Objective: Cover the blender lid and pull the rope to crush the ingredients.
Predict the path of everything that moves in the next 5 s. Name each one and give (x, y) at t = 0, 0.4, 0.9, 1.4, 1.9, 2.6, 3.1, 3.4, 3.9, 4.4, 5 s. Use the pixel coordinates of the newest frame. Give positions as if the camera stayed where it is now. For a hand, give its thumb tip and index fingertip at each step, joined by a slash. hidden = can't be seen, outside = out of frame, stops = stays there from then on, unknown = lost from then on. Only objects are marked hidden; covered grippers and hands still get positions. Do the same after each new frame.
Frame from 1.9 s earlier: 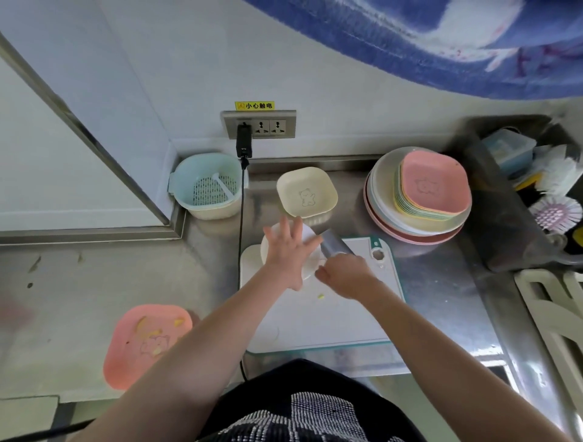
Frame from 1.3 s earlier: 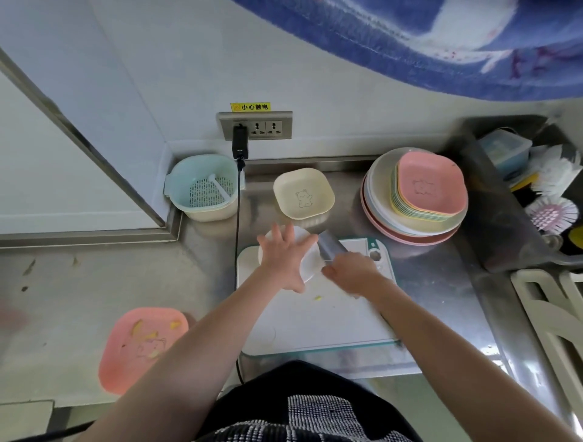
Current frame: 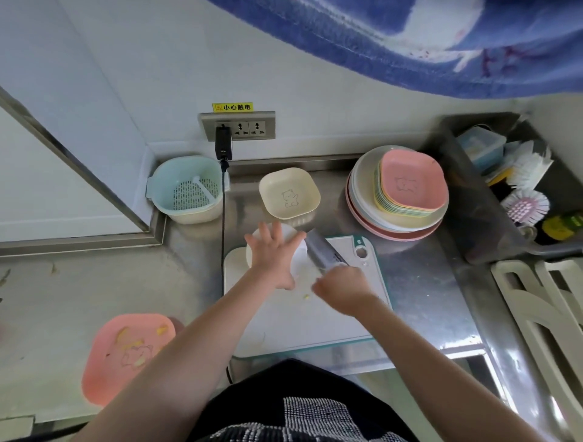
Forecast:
white pull-cord food chopper: (277, 252) (274, 252) (269, 252) (261, 254) (262, 253) (266, 251) (293, 259) (265, 253) (270, 255) stops
left hand: (288, 283)/(301, 231) (285, 283)/(295, 231) (283, 283)/(289, 230) (279, 284)/(281, 230) (279, 285)/(283, 231) (279, 285)/(290, 231) (304, 293)/(316, 238) (284, 287)/(289, 231) (286, 289)/(290, 234) (286, 289)/(294, 233) (290, 287)/(296, 232)
right hand: (322, 276)/(327, 276) (354, 275)/(366, 282) (349, 263)/(360, 272) (368, 270)/(374, 275) (369, 272)/(377, 279) (311, 265)/(322, 278) (327, 263)/(333, 277) (392, 262)/(392, 272) (344, 270)/(346, 272) (331, 263)/(340, 272) (362, 263)/(368, 276)

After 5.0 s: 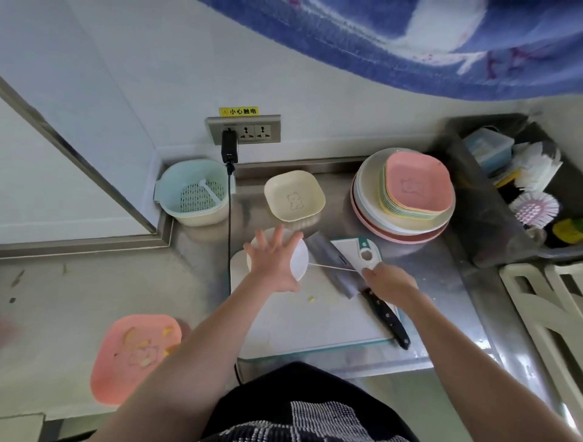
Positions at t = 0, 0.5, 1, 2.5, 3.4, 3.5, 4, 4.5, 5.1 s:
white pull-cord food chopper: (278, 256) (281, 256) (290, 257) (277, 257) (268, 256) (264, 255) (270, 257) stops
left hand: (295, 289)/(300, 234) (296, 289)/(303, 235) (298, 288)/(313, 236) (290, 288)/(298, 236) (287, 282)/(287, 231) (282, 285)/(284, 232) (288, 286)/(292, 233) stops
right hand: (367, 266)/(373, 279) (357, 266)/(362, 279) (344, 265)/(349, 272) (317, 265)/(323, 271) (291, 268)/(300, 282) (306, 263)/(316, 277) (306, 267)/(315, 280) (297, 267)/(311, 287) (335, 269)/(340, 276)

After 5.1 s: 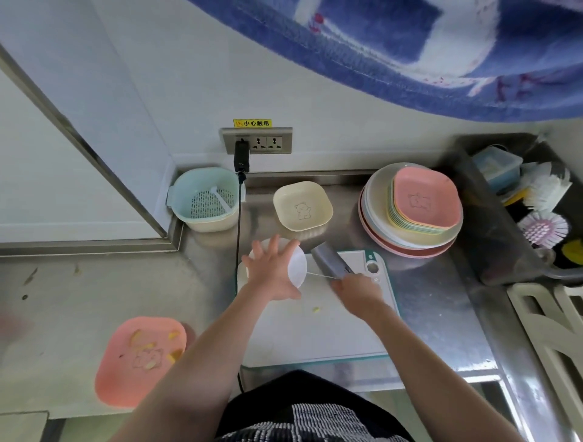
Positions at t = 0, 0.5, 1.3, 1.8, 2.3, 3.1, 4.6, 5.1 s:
left hand: (293, 297)/(297, 243) (295, 298)/(298, 245) (295, 299)/(299, 247) (292, 299)/(298, 247) (292, 300)/(297, 246) (294, 299)/(300, 246) (286, 285)/(302, 236) (289, 286)/(302, 235)
right hand: (341, 281)/(346, 288) (349, 279)/(355, 291) (307, 274)/(317, 291) (316, 273)/(324, 288) (337, 279)/(341, 290) (312, 267)/(317, 280) (376, 275)/(378, 283) (382, 278)/(385, 287)

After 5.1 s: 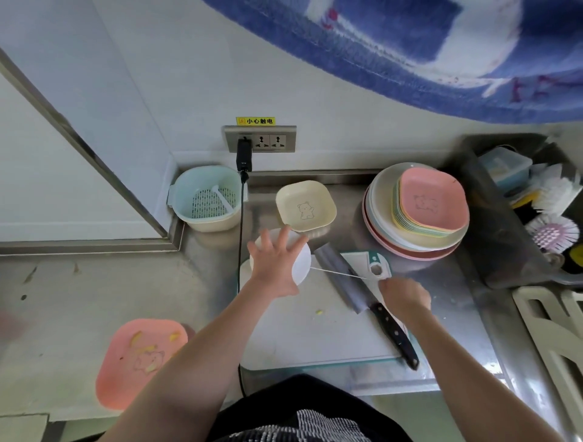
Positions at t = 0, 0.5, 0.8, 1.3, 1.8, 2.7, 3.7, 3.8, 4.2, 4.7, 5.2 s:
white pull-cord food chopper: (281, 259) (293, 265) (295, 266) (295, 268) (295, 270) (290, 270) stops
left hand: (292, 288)/(305, 236) (299, 293)/(316, 242) (301, 295)/(320, 246) (303, 296)/(321, 246) (305, 298)/(322, 246) (303, 300)/(314, 247) stops
right hand: (387, 281)/(389, 290) (388, 287)/(388, 294) (358, 278)/(360, 289) (378, 279)/(379, 294) (387, 283)/(385, 294) (382, 282)/(380, 294) (367, 273)/(366, 289) (314, 275)/(316, 298) (341, 275)/(341, 292) (317, 277)/(320, 299) (302, 275)/(311, 305)

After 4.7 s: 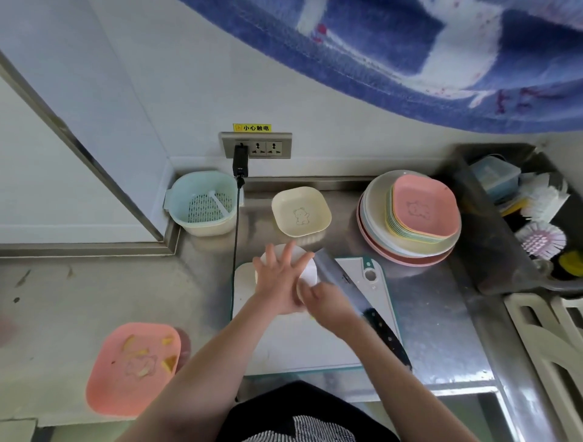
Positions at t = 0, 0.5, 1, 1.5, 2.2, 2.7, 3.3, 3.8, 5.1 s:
left hand: (300, 302)/(309, 251) (298, 303)/(305, 253) (302, 305)/(310, 252) (299, 303)/(307, 251) (299, 307)/(305, 252) (299, 308)/(305, 252) (297, 303)/(301, 249) (294, 302)/(298, 250) (296, 300)/(295, 248)
right hand: (310, 282)/(314, 304) (296, 280)/(305, 310) (303, 281)/(311, 310) (305, 279)/(313, 301) (379, 283)/(384, 303) (373, 282)/(378, 298) (307, 278)/(319, 307) (300, 280)/(309, 303) (296, 273)/(304, 292)

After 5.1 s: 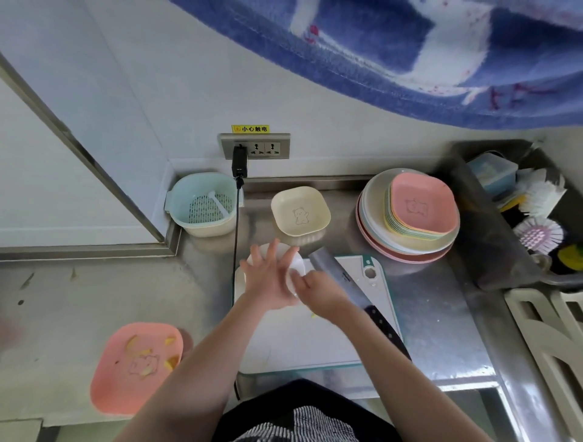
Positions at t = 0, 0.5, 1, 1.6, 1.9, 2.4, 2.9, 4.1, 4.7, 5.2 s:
white pull-cord food chopper: (275, 273) (275, 276) (290, 268) (316, 253) (317, 260) (318, 244) (314, 260) (288, 287) stops
left hand: (296, 298)/(294, 246) (291, 305)/(295, 251) (309, 267)/(311, 248) (299, 223)/(303, 255) (308, 235)/(302, 244) (316, 264)/(304, 206) (314, 292)/(294, 227) (294, 315)/(308, 248) (303, 318)/(310, 266) (306, 318)/(311, 267)
right hand: (296, 271)/(304, 290) (318, 269)/(331, 301) (298, 238)/(306, 237) (346, 238)/(316, 234) (341, 246)/(319, 250) (341, 237)/(335, 228) (342, 278)/(338, 246) (312, 283)/(313, 262) (338, 289)/(330, 282) (350, 290)/(336, 278)

